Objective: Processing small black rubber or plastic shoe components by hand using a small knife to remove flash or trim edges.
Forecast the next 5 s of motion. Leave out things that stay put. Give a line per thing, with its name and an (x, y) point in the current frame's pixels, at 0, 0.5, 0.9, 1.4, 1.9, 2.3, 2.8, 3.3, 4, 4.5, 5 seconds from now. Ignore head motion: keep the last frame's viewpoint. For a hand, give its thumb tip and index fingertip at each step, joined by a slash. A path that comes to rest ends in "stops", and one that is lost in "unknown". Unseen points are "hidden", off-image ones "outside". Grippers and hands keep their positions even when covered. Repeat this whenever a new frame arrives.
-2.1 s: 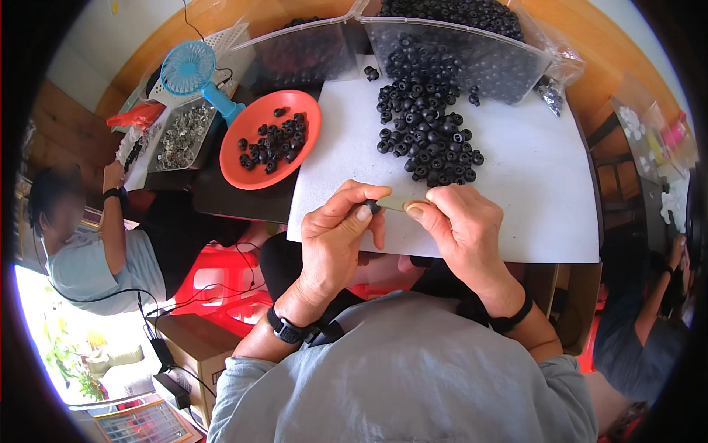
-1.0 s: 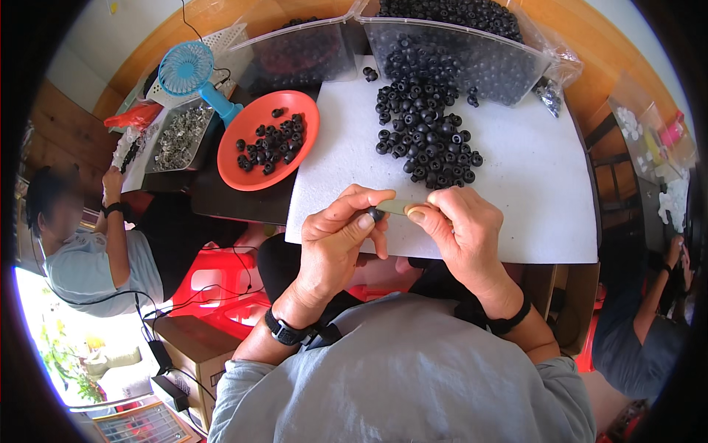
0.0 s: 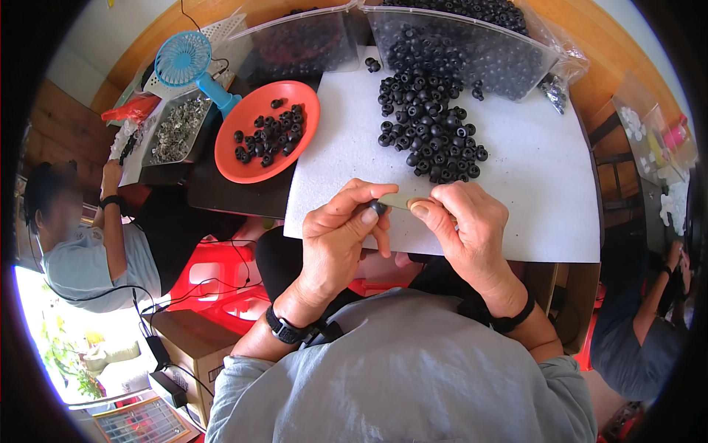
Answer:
small knife with yellow-green handle: (406, 202) (408, 198) (408, 199) (406, 200) (407, 199) (405, 201) (405, 200) (399, 208) (400, 229) (413, 219) hidden
small black plastic component: (378, 207) (379, 204) (378, 204) (378, 205) (377, 203) (377, 206) (378, 204) (346, 186) (298, 160) (309, 156) hidden
left hand: (374, 211)/(393, 187) (373, 208)/(391, 182) (372, 207)/(389, 182) (369, 206)/(386, 183) (370, 206)/(387, 183) (372, 207)/(390, 183) (373, 206)/(390, 186) (382, 206)/(398, 190) (293, 164)/(304, 134) (303, 168)/(314, 143) (409, 175)/(420, 150)
right hand: (415, 200)/(435, 207) (417, 199)/(438, 204) (417, 200)/(437, 205) (416, 200)/(437, 204) (416, 199)/(437, 204) (415, 200)/(434, 205) (414, 200)/(436, 207) (407, 205)/(432, 210) (405, 227)/(432, 224) (424, 223)/(437, 218) (470, 214)/(471, 209)

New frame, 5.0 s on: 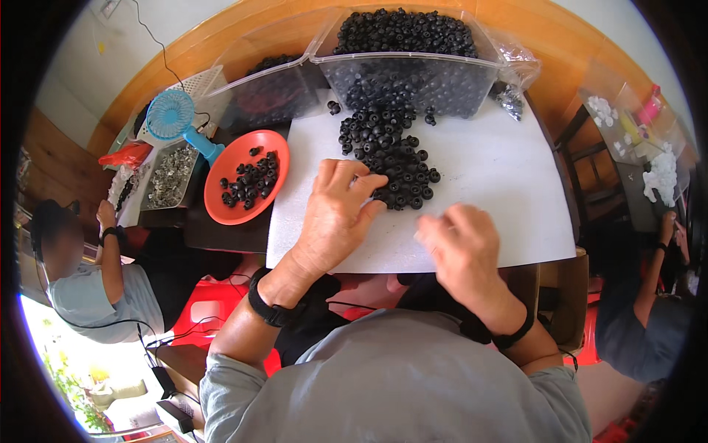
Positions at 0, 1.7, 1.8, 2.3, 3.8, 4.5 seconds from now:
small knife with yellow-green handle: hidden (416, 237) (411, 237) (401, 221) (382, 228) (378, 226)
small black plastic component: hidden (343, 215) (343, 216) (336, 214) (351, 224) (359, 232)
left hand: (373, 204)/(379, 181) (332, 224)/(329, 206) (334, 223)/(331, 206) (333, 224)/(333, 212) (345, 226)/(359, 210) (353, 234)/(370, 215)
right hand: (432, 232)/(431, 228) (439, 231)/(429, 232) (434, 229)/(426, 230) (418, 217)/(418, 218) (389, 226)/(408, 225) (382, 224)/(411, 232)

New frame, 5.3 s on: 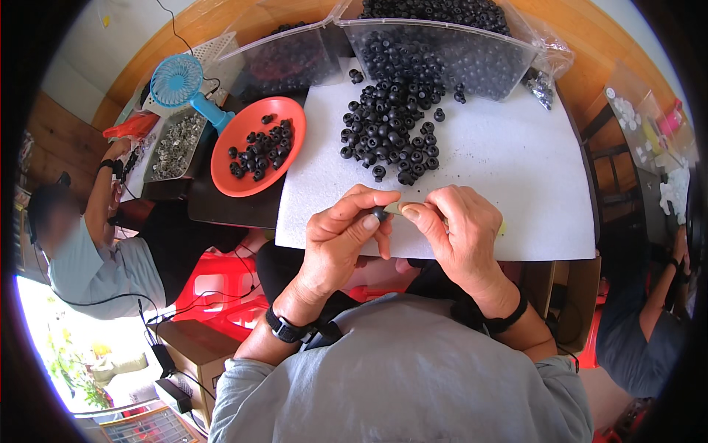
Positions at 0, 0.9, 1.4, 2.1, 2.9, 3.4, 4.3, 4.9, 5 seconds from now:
small knife with yellow-green handle: (399, 208) (399, 208) (398, 208) (404, 214) (399, 210) (399, 234) (390, 237) (398, 228) (400, 227)
small black plastic component: (378, 213) (379, 212) (380, 214) (384, 212) (381, 214) (325, 174) hidden hidden hidden
small black plastic component: (378, 173) (378, 173) (378, 173) (378, 173) (378, 173) (378, 173) (381, 167) (368, 191) (367, 197)
left hand: (375, 216)/(394, 194) (375, 216)/(395, 195) (377, 217)/(397, 197) (378, 218)/(394, 199) (375, 216)/(392, 199) (320, 181)/(329, 160) (370, 180)/(371, 167) (365, 197)/(374, 182) (362, 200)/(374, 184)

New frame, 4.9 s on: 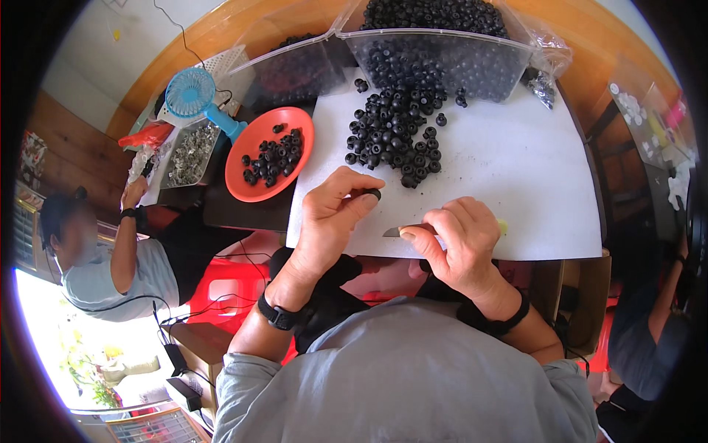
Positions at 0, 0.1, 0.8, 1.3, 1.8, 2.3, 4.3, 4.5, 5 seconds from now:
small knife with yellow-green handle: (403, 230) (404, 229) (403, 205) (402, 206) (401, 209) (398, 213) (392, 237) stops
small black plastic component: (372, 195) (372, 200) (382, 210) (380, 212) (381, 215) (380, 217) hidden hidden hidden
left hand: (371, 202)/(380, 186) (369, 204)/(379, 189) (377, 211)/(393, 195) (375, 215)/(390, 194) (377, 218)/(392, 196) (378, 218)/(393, 200) (340, 172)/(345, 160) (338, 172)/(339, 163) (339, 164)/(343, 157)
right hand: (402, 232)/(431, 230) (404, 229)/(433, 227) (409, 204)/(436, 212) (410, 205)/(434, 211) (408, 206)/(433, 214) (404, 212)/(431, 221) (395, 239)/(422, 233) (397, 236)/(426, 239) (395, 237)/(423, 234)

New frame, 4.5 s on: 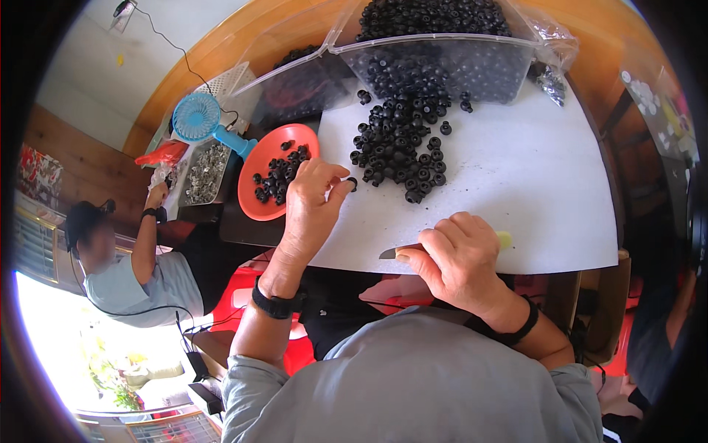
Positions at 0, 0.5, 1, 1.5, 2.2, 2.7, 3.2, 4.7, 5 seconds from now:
small knife with yellow-green handle: (398, 251) (398, 251) (401, 248) (416, 224) (413, 223) (413, 222) (413, 221) (406, 246) (405, 249)
small black plastic component: (351, 184) (354, 186) (357, 187) (391, 224) (394, 228) (395, 227) (395, 227) hidden hidden
left hand: (345, 187)/(345, 178) (347, 178)/(350, 171) (355, 193)/(361, 182) (384, 227)/(401, 207) (390, 230)/(410, 207) (389, 229)/(406, 208) (389, 228)/(405, 207) (283, 171)/(289, 155) (365, 185)/(367, 171)
right hand: (402, 251)/(432, 254) (401, 251)/(428, 248) (404, 248)/(430, 248) (423, 219)/(448, 228) (420, 219)/(446, 226) (420, 219)/(446, 226) (420, 218)/(446, 226) (410, 244)/(436, 241) (409, 248)/(438, 249)

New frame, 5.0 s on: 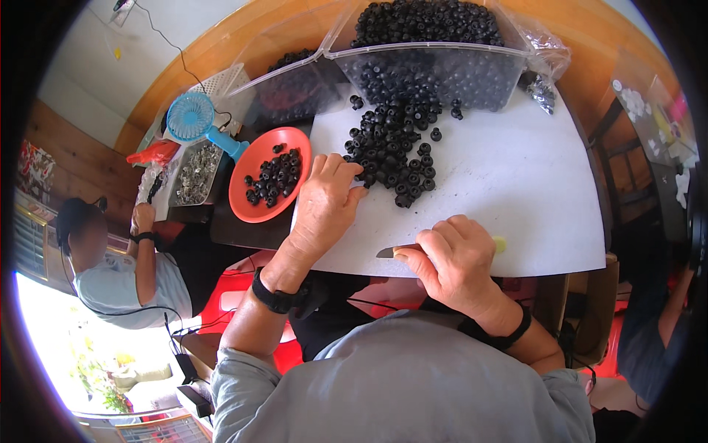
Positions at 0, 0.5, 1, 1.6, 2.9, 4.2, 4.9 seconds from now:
small knife with yellow-green handle: (396, 251) (398, 249) (428, 237) (415, 214) (413, 218) (411, 227) (410, 235)
small black plastic component: hidden (352, 186) (361, 203) (388, 218) (385, 224) (389, 228) (308, 196)
left hand: (356, 188)/(359, 175) (352, 194)/(354, 184) (355, 210)/(363, 196) (382, 218)/(397, 201) (381, 227)/(400, 206) (379, 224)/(394, 211) (303, 201)/(312, 183)
right hand: (400, 250)/(428, 252) (402, 249)/(427, 249) (440, 246)/(425, 229) (413, 222)/(438, 224) (411, 226)/(434, 228) (406, 234)/(431, 232) (412, 239)/(433, 236)

